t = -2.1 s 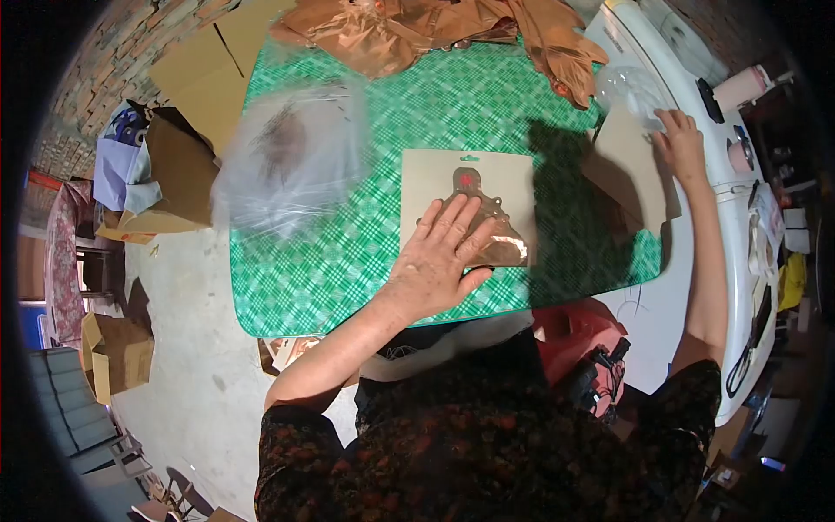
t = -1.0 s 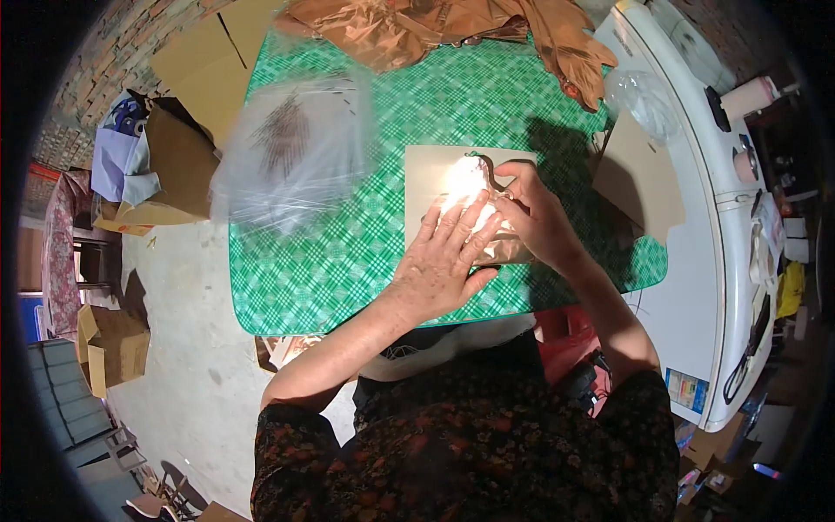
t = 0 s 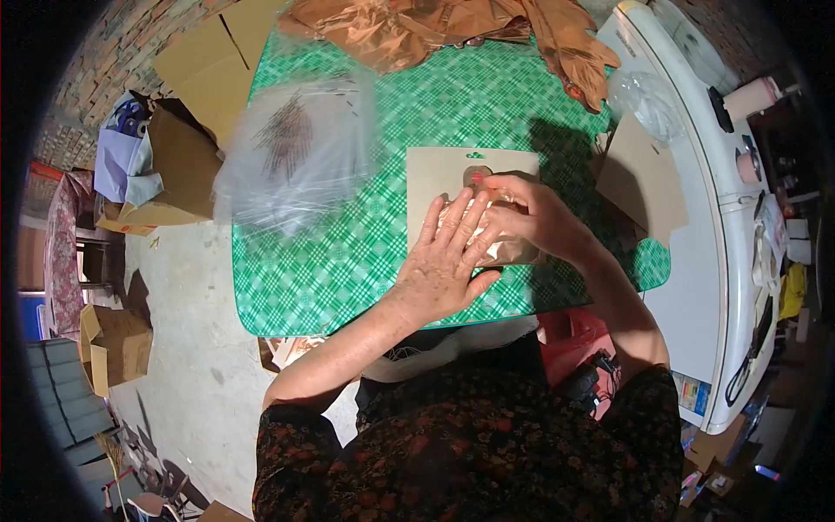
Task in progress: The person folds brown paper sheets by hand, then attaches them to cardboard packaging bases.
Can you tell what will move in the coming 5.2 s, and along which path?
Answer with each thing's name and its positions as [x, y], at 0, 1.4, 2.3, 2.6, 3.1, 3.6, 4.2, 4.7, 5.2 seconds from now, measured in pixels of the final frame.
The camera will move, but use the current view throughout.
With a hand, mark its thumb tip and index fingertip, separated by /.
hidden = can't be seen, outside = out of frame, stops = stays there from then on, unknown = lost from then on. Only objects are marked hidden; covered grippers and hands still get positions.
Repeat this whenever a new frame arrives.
beige cardboard backing card: [472, 205] [472, 205] [472, 205] [472, 205] [480, 202] [505, 135] [592, 163] stops
left hand: [498, 276]/[499, 220] [497, 273]/[496, 219] [507, 267]/[519, 209] [501, 271]/[505, 211] [500, 269]/[506, 213] [498, 268]/[506, 212] [489, 258]/[501, 208] [479, 210]/[489, 166] [492, 218]/[475, 199]
right hand: [489, 210]/[484, 186] [498, 199]/[505, 198] [484, 273]/[498, 215] [509, 248]/[508, 209] [499, 154]/[505, 152] [520, 85]/[516, 81] [479, 312]/[508, 240] unknown

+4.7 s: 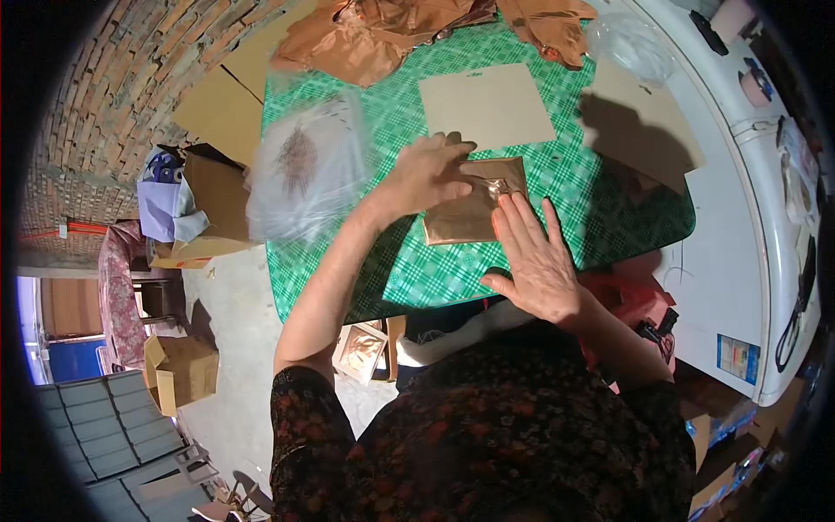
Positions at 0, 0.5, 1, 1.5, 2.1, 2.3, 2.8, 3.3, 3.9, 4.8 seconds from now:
folded shiny brown sheet: [475, 201] [474, 200] [469, 199] [431, 197] [396, 198] [391, 200] [395, 169] [469, 185] [461, 184] [458, 187]
beige cardboard backing card: [485, 107] [485, 107] [485, 107] [475, 158] [453, 179] [457, 185] stops
left hand: [466, 190]/[468, 147] [477, 194]/[465, 180] [466, 198]/[464, 188] [408, 201]/[415, 188] [369, 212]/[380, 189] [365, 213]/[376, 204] [369, 191]/[372, 168] [460, 208]/[461, 194] [467, 215]/[463, 207] [459, 212]/[447, 193]

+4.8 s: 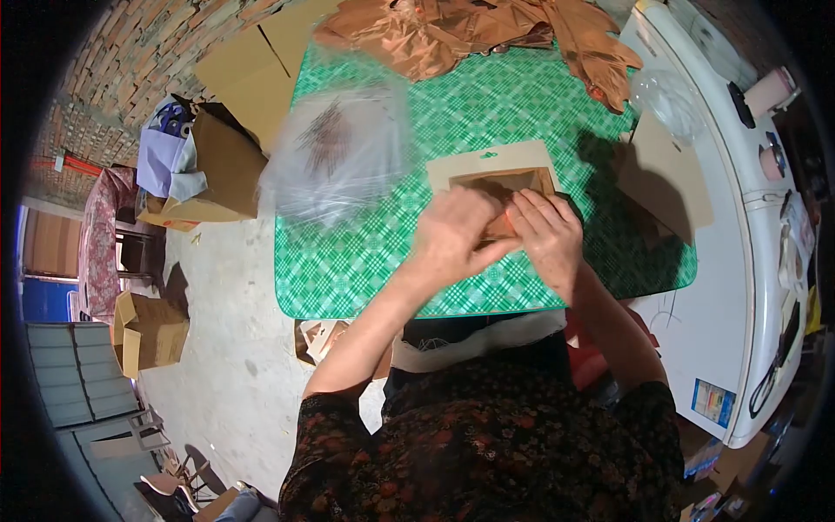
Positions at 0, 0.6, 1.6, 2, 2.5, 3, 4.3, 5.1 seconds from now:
left hand: [502, 227]/[497, 207] [454, 162]/[438, 183] [464, 171]/[450, 191] [460, 175]/[449, 191] [462, 180]/[452, 161] [511, 208]/[508, 169] [524, 226]/[515, 178] [525, 222]/[516, 171]
right hand: [520, 228]/[518, 209] [520, 219]/[517, 201] [520, 222]/[514, 202] [515, 228]/[510, 210] [517, 230]/[510, 213] [517, 232]/[512, 214] [540, 204]/[561, 165] [563, 215]/[566, 184]

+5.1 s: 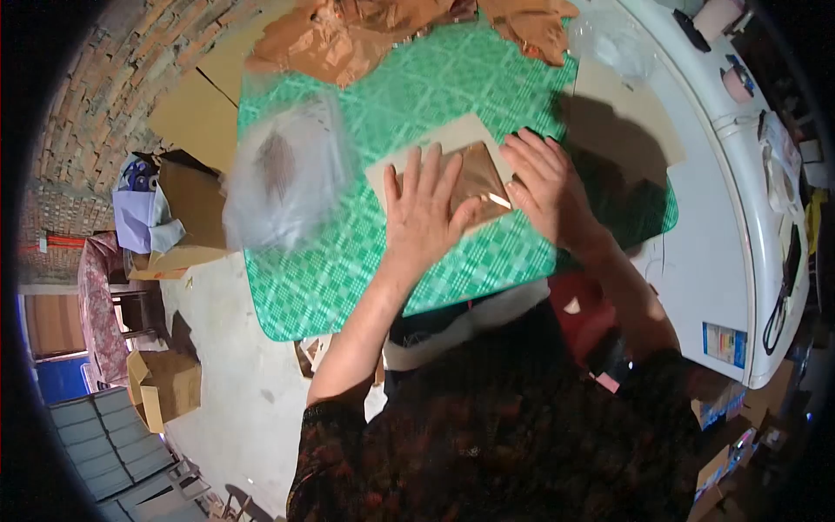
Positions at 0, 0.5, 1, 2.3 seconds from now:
right hand: [511, 184]/[506, 152] [515, 307]/[514, 303] [453, 327]/[450, 324] [467, 330]/[465, 325]

